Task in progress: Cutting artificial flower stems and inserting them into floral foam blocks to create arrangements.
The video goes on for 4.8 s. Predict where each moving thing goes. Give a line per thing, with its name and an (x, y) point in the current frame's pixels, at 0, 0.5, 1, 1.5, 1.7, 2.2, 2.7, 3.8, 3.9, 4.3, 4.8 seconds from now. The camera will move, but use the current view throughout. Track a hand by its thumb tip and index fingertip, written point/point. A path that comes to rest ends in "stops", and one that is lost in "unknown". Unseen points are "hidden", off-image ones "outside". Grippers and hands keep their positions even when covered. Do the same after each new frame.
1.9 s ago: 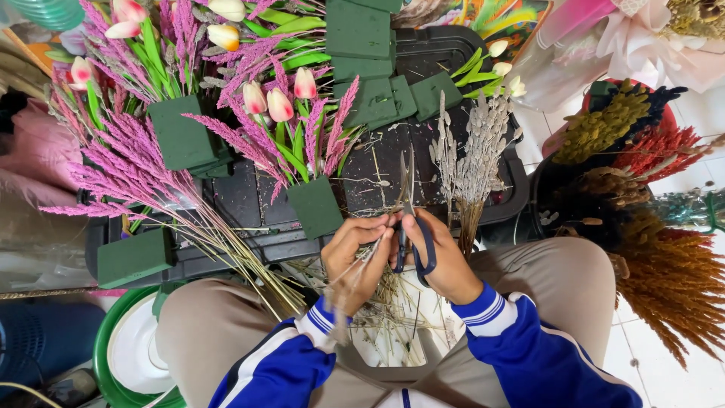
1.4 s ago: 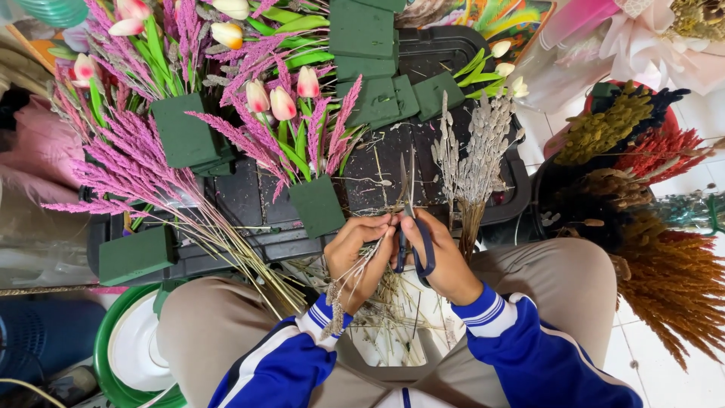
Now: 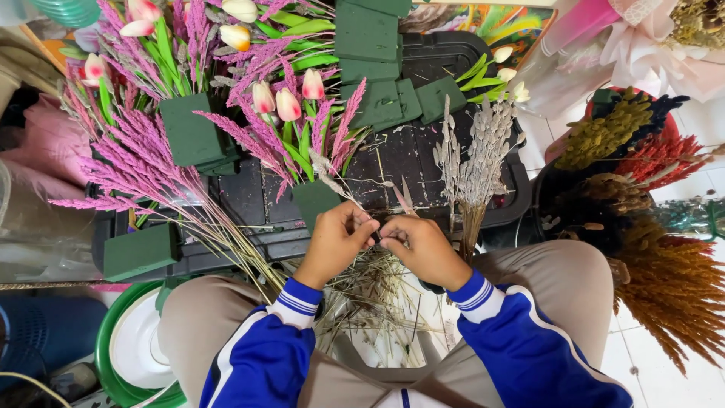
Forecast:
foam block arrangement with three tulips and pink plumes: (305, 156) (304, 156) (342, 160) (428, 190) (429, 190) (433, 192) (432, 194) (452, 203) stops
small sprig of grey dried grass: (338, 188) (431, 129) (510, 112) (474, 75) (469, 75) (478, 69) (484, 71) hidden hidden hidden hidden
left hand: (372, 224)/(371, 225) (325, 202)/(296, 203) (354, 215)/(353, 199) (395, 250)/(396, 233) (397, 250)/(398, 234) (405, 251)/(404, 233) (399, 251)/(397, 234) (416, 260)/(415, 240) stops
right hand: (385, 242)/(381, 237) (415, 210)/(412, 210) (461, 176)/(462, 174) (446, 193)/(448, 177) (444, 192)/(446, 180) (446, 192)/(448, 190) (448, 191)/(453, 203) unknown

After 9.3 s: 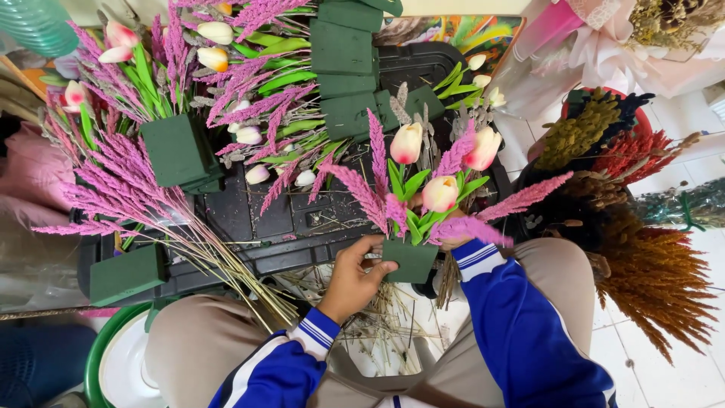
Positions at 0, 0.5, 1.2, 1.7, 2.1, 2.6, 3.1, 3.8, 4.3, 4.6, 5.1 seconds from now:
foam block arrangement with three tulips and pink plumes: (424, 211) (415, 206) (387, 188) (388, 191) (373, 180) (291, 153) (297, 160) stops
small sprig of grey dried grass: (411, 113) (392, 109) (343, 93) (346, 92) (323, 74) (215, 66) (234, 98) (224, 144) (224, 144) hidden hidden
bundle of grey dried grass: (447, 278) (447, 278) (447, 278) (447, 278) (447, 278) (447, 278) (463, 178) stops
left hand: (394, 263)/(392, 244) (392, 255)/(387, 235) (368, 243)/(365, 227) (367, 244)/(365, 228) (358, 234)/(352, 215) (298, 213)/(288, 200) (306, 217)/(290, 210) (331, 241)/(324, 246) (375, 253)/(372, 252) stops
right hand: (432, 203)/(407, 199) (417, 190)/(405, 186) (411, 200)/(403, 195) (407, 205)/(403, 192) (413, 198)/(407, 196) (410, 232)/(407, 229) (434, 215)/(445, 221) (443, 199)/(445, 200) (439, 225)/(449, 226) (447, 223)/(450, 230) (455, 218)/(461, 220)

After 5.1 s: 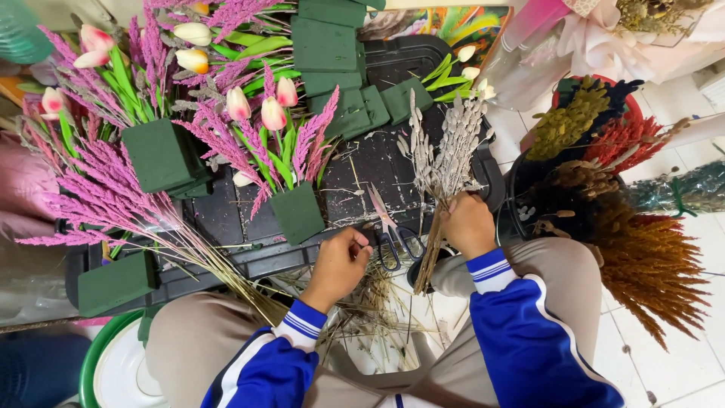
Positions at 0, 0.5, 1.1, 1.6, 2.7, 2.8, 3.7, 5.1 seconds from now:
small sprig of grey dried grass: hidden hidden hidden hidden hidden hidden (422, 148) (339, 191)
left hand: (369, 251)/(367, 248) (365, 252)/(364, 249) (364, 253)/(362, 249) (366, 253)/(363, 249) (364, 253)/(363, 249) (364, 254)/(362, 249) (363, 252)/(361, 247) (346, 222)/(350, 216)
right hand: (446, 212)/(453, 214) (441, 206)/(438, 206) (436, 197)/(439, 199) (441, 202)/(446, 203) (438, 186)/(437, 181) (439, 184)/(437, 176) (422, 190)/(418, 187) (367, 238)/(362, 239)

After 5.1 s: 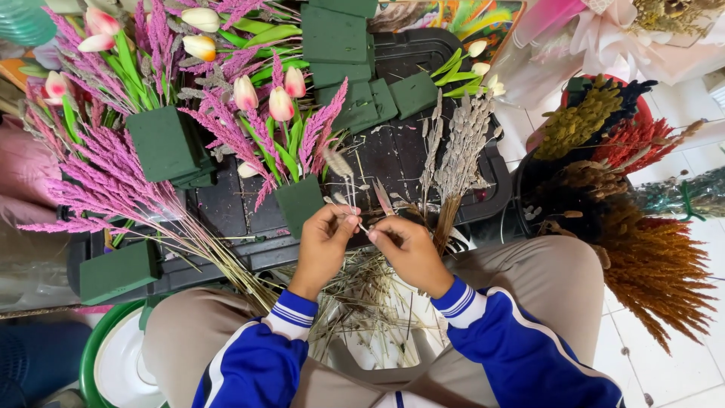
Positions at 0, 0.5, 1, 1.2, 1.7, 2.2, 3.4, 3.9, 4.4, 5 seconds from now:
scissors with dark blue handles: (386, 207) (386, 207) (386, 207) (386, 207) (386, 207) (386, 207) (386, 220) (370, 226) (338, 251) (377, 225)
small sprig of grey dried grass: (346, 185) (321, 184) (334, 181) (330, 181) (335, 182) (339, 188) (315, 190) (287, 188) (292, 192) (308, 186)
left hand: (352, 217)/(356, 211) (335, 208)/(338, 205) (337, 208)/(342, 201) (334, 207)/(338, 199) (339, 209)/(341, 201) (356, 218)/(359, 206) (337, 206)/(336, 197) (318, 193)/(315, 192) (320, 191)/(315, 195) (329, 199)/(326, 199)
right hand: (373, 233)/(367, 235) (387, 223)/(384, 232) (375, 234)/(370, 233) (370, 242)/(369, 235) (377, 234)/(373, 231) (368, 242)/(363, 242) (393, 248)/(405, 224) (374, 250)/(393, 224) (364, 246)/(360, 271) (369, 229)/(386, 226)

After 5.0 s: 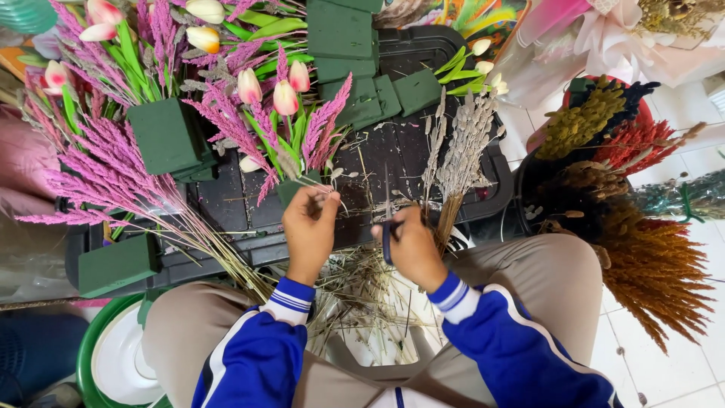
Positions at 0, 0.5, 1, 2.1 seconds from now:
foam block arrangement with three tulips and pink plumes: (292, 148) (292, 148) (290, 151) (347, 167)
small sprig of grey dried grass: (312, 182) (339, 193) (379, 176) (434, 195)
left hand: (333, 195)/(330, 196) (355, 213)/(355, 209) (310, 204)/(269, 199) (352, 219)/(348, 207)
right hand: (372, 226)/(389, 223) (361, 226)/(358, 221) (375, 206)/(371, 205) (390, 190)/(386, 188)

